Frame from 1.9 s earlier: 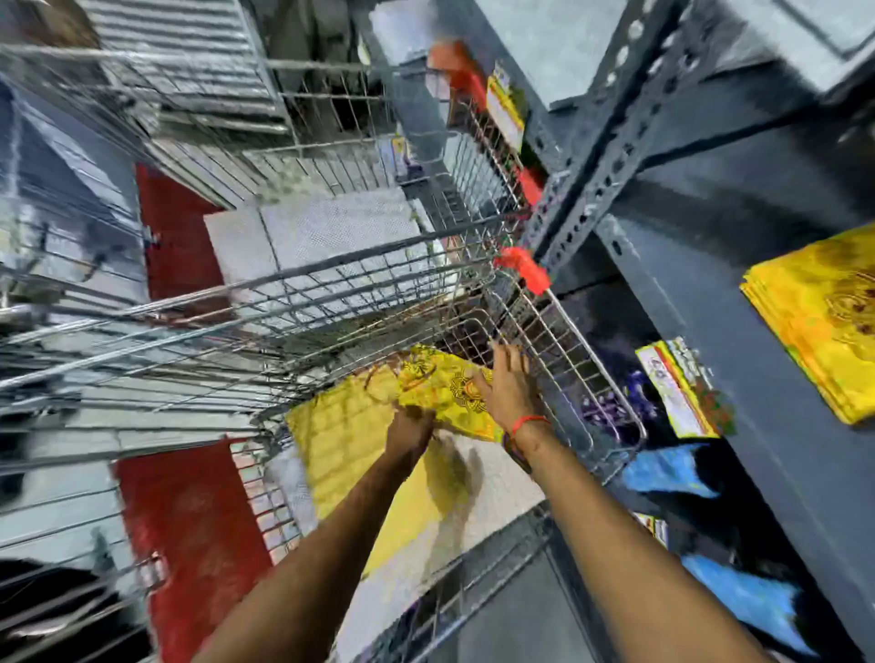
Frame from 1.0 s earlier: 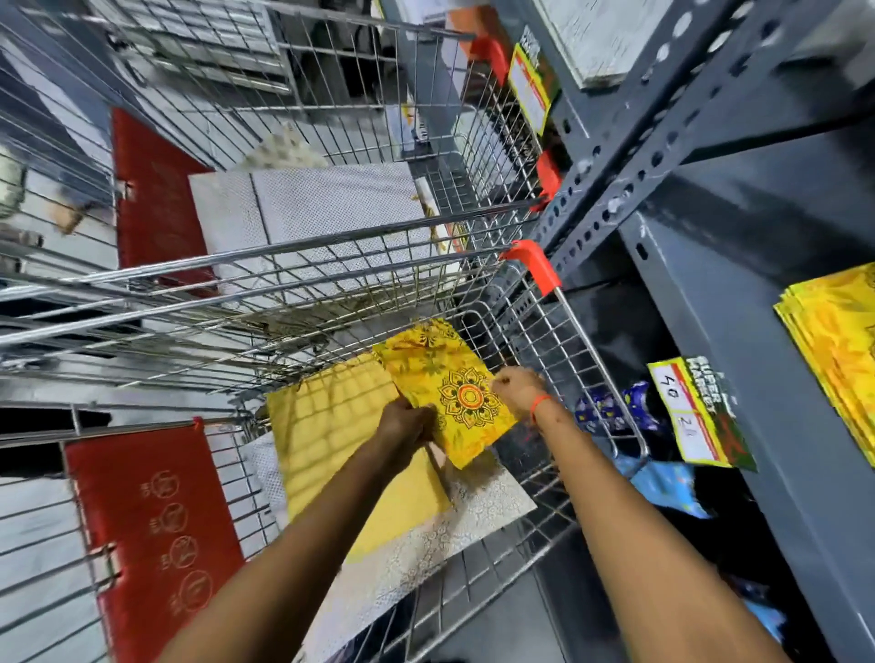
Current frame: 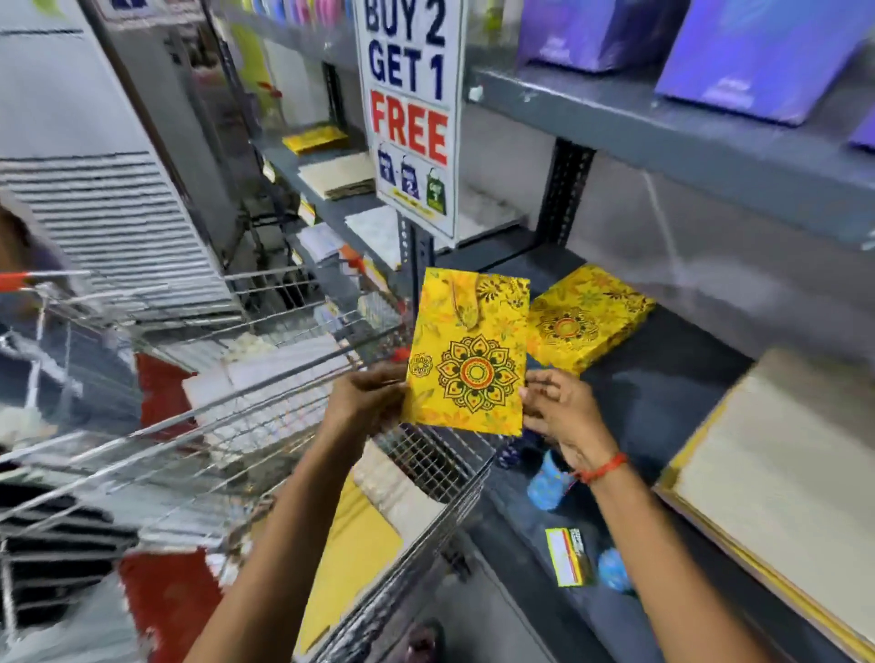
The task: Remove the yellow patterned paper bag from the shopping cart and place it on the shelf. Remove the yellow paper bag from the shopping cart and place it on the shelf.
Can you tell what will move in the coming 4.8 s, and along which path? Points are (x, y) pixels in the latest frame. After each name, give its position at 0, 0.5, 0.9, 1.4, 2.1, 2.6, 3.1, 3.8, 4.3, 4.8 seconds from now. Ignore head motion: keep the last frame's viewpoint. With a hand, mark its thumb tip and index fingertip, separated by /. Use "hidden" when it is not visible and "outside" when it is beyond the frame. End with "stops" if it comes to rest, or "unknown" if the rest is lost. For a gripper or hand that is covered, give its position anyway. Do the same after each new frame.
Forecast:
yellow patterned paper bag: (469, 350) (582, 307) (575, 314) (560, 320) stops
plain yellow paper bag: (349, 554) (349, 554) (349, 554) (349, 554) (322, 532) (332, 461) (368, 367) (698, 398) (804, 453) (820, 461)
left hand: (411, 387)/(418, 371) (517, 295)/(527, 296) (516, 317)/(516, 314) (336, 436)/(336, 431) (279, 585)/(283, 584) (268, 519)/(264, 509) (285, 457)/(279, 432) (616, 410)/(626, 393) (709, 443)/(728, 435) (664, 426)/(657, 407)
right hand: (523, 392)/(521, 382) (590, 345)/(592, 350) (581, 343)/(602, 342) (388, 415)/(395, 409) (366, 509)/(372, 512) (391, 453)/(403, 452) (451, 439)/(438, 421) (833, 546)/(821, 512) outside (874, 560)/outside

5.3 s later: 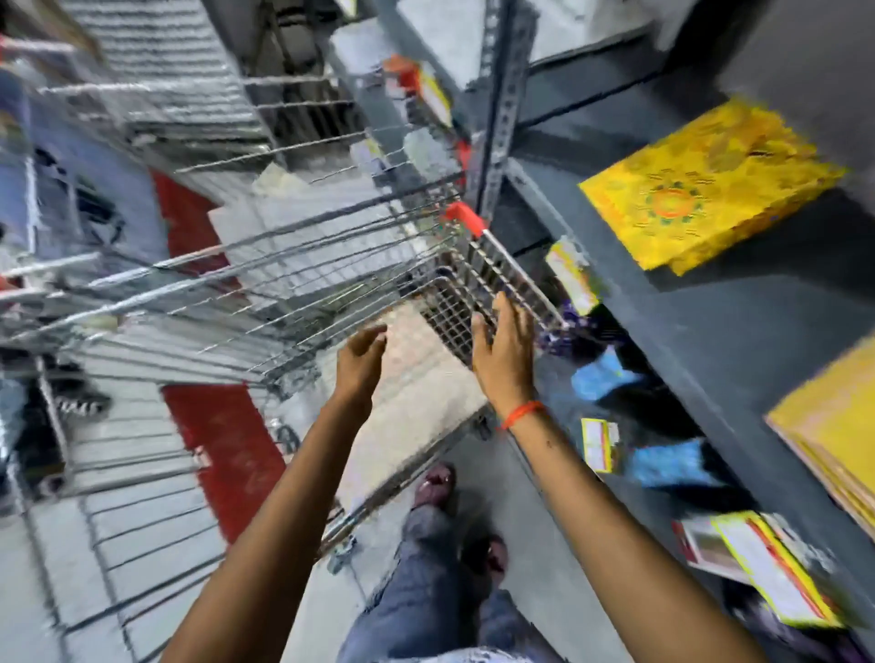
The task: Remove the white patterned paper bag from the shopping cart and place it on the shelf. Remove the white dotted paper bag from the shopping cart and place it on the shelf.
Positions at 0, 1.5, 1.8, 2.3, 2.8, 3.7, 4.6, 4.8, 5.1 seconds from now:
white patterned paper bag: (407, 396) (463, 372) (562, 345) (704, 388) outside outside hidden hidden hidden
white dotted paper bag: (333, 463) (333, 463) (333, 463) (333, 463) (333, 463) (333, 463) (333, 463) (333, 463) (363, 415)
left hand: (386, 341)/(390, 333) (345, 401)/(357, 394) (406, 443)/(427, 432) (536, 475)/(578, 473) outside outside (449, 348)/(442, 329) (375, 382)/(375, 396) (350, 449)/(347, 451)
right hand: (478, 320)/(496, 301) (574, 334)/(591, 356) (704, 424)/(697, 396) (857, 506)/(852, 467) outside outside (550, 343)/(557, 315) (439, 343)/(442, 325) (427, 404)/(436, 392)

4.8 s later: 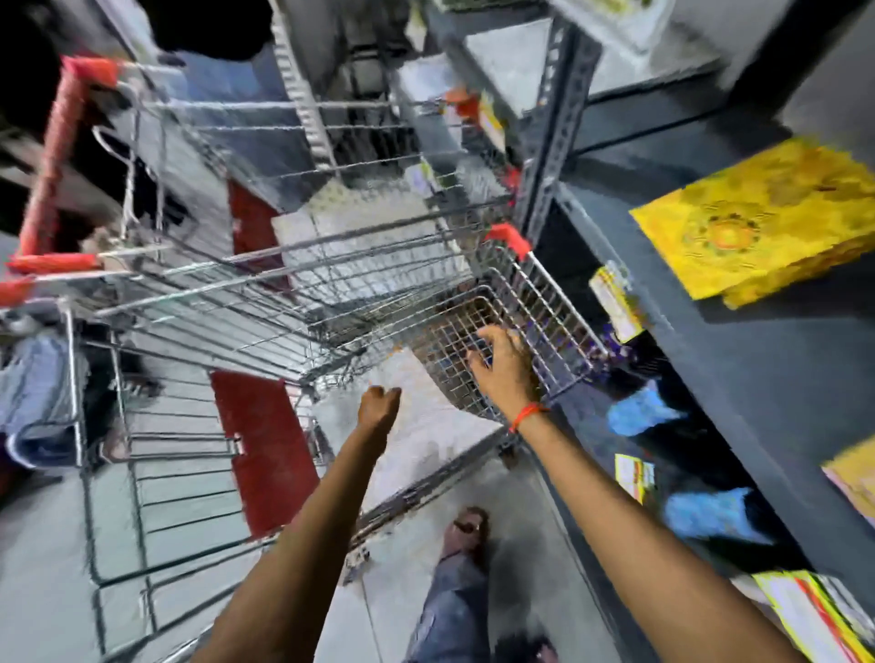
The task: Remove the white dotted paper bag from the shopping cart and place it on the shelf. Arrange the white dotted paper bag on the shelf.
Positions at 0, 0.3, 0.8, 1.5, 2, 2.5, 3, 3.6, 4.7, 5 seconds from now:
white dotted paper bag: (407, 427) (388, 416) (391, 400) (502, 642) hidden hidden hidden hidden hidden hidden
left hand: (407, 388)/(406, 402) (375, 454)/(373, 455) (347, 430)/(355, 442) (315, 396)/(310, 363) (583, 470)/(619, 441) outside outside outside outside outside
right hand: (474, 355)/(479, 339) (455, 418)/(465, 407) (464, 369)/(477, 376) (641, 467)/(631, 461) outside outside outside outside outside outside

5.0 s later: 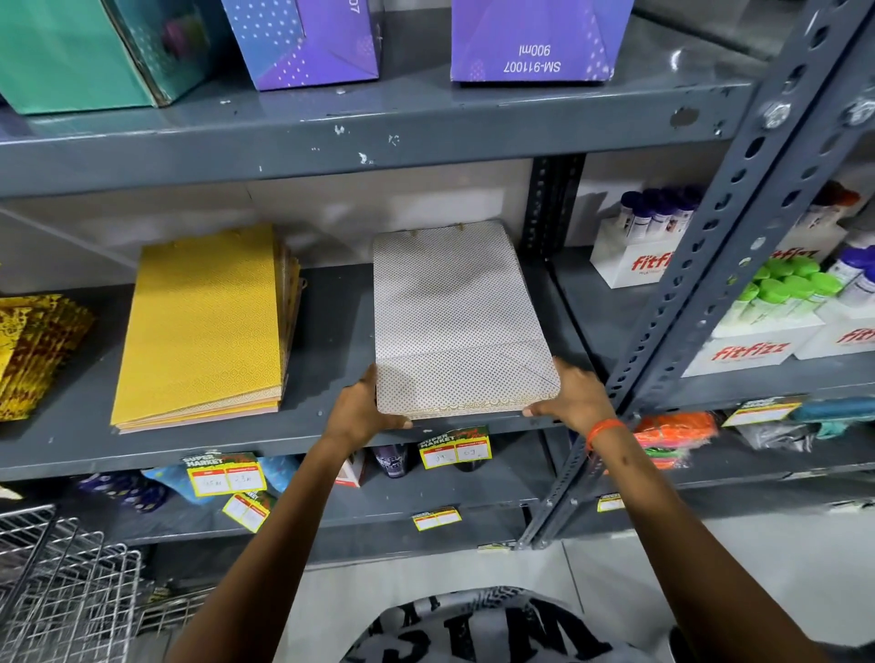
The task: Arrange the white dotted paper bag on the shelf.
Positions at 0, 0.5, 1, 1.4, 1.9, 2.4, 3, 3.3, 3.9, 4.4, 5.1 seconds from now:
left hand: (410, 425)/(384, 370) (404, 426)/(385, 371) (401, 428)/(380, 373) (390, 435)/(386, 377) stops
right hand: (525, 415)/(539, 370) (519, 415)/(541, 377) (518, 418)/(543, 375) (520, 413)/(543, 372) (526, 416)/(544, 375) (533, 414)/(548, 375) (536, 414)/(550, 375) (557, 403)/(552, 380) (555, 400)/(548, 382) (552, 402)/(551, 385) (556, 399)/(556, 397)

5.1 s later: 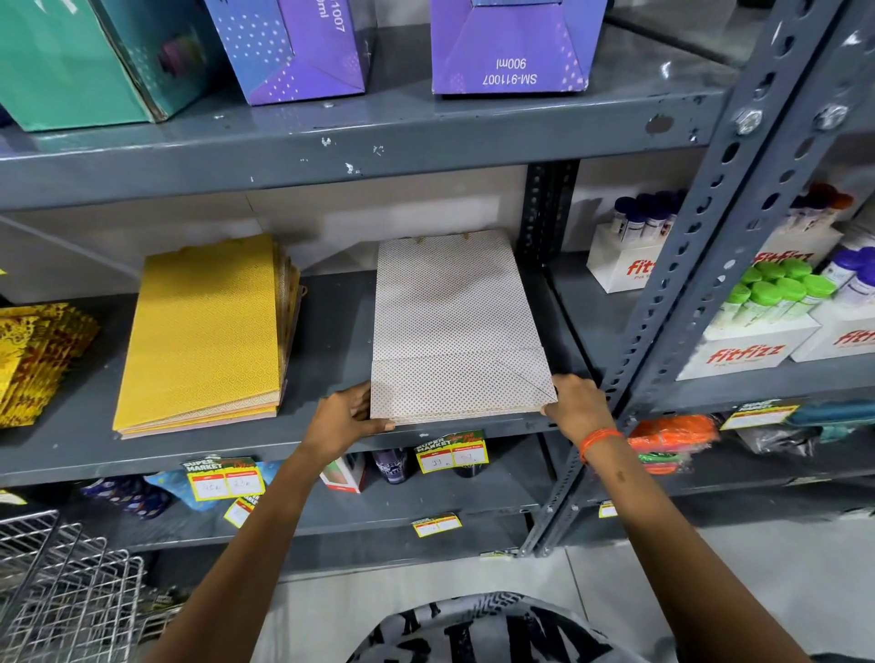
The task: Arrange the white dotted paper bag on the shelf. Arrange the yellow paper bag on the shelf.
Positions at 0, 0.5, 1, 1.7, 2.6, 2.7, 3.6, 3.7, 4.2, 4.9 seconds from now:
left hand: (388, 433)/(382, 387) (385, 430)/(380, 393) (387, 428)/(373, 403) (384, 433)/(378, 398) (205, 411)/(193, 390) (118, 408)/(107, 385) (136, 412)/(134, 389) (144, 415)/(132, 387) (144, 437)/(136, 377) (156, 442)/(121, 389)
right hand: (551, 403)/(551, 401) (553, 404)/(552, 396) (553, 402)/(554, 398) (535, 407)/(549, 396) (295, 393)/(328, 366) (260, 371)/(292, 348) (256, 394)/(285, 367) (244, 399)/(283, 366) (238, 418)/(270, 356) (228, 397)/(282, 363)

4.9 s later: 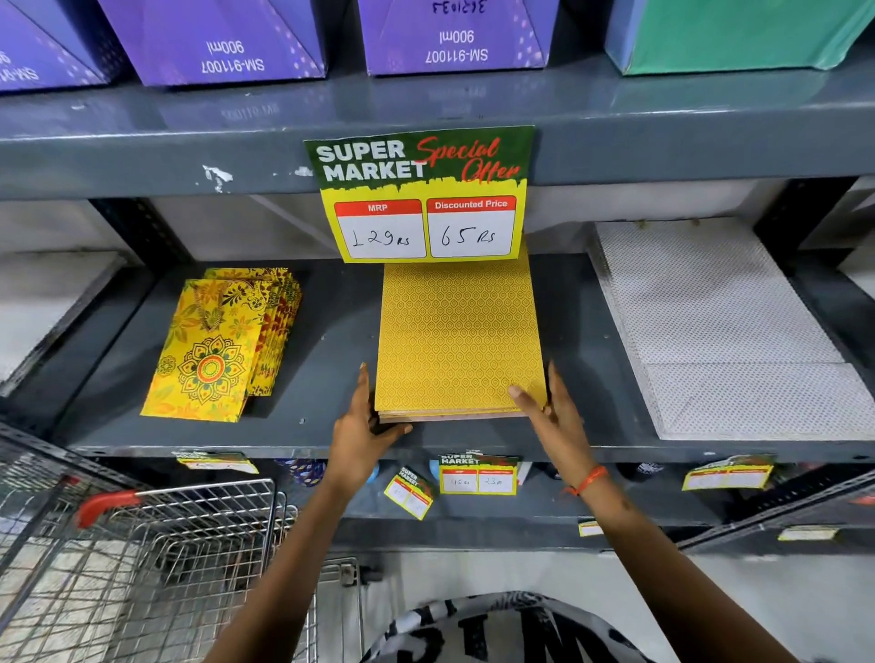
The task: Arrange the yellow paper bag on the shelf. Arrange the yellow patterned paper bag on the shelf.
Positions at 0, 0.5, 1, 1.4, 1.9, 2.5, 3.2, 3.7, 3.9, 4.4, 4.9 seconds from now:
yellow patterned paper bag: (209, 349) (209, 349) (209, 349) (209, 349) (209, 349) (209, 349) (209, 349) (225, 333) (225, 331) (230, 328) (237, 330)
left hand: (406, 429)/(364, 367) (409, 425)/(376, 367) (408, 425)/(390, 375) (421, 427)/(386, 374) (420, 418)/(384, 377) (381, 404)/(337, 374) (175, 437)/(121, 386) (184, 405)/(174, 370) (184, 400)/(179, 367) (185, 403)/(183, 364) (188, 407)/(185, 373)
right hand: (509, 392)/(543, 356) (501, 422)/(529, 361) (501, 421)/(526, 366) (496, 409)/(544, 350) (536, 375)/(544, 339) (500, 362)/(508, 326) (222, 438)/(271, 357) (237, 403)/(256, 339) (240, 400)/(255, 339) (244, 397)/(258, 340) (252, 401)/(273, 334)

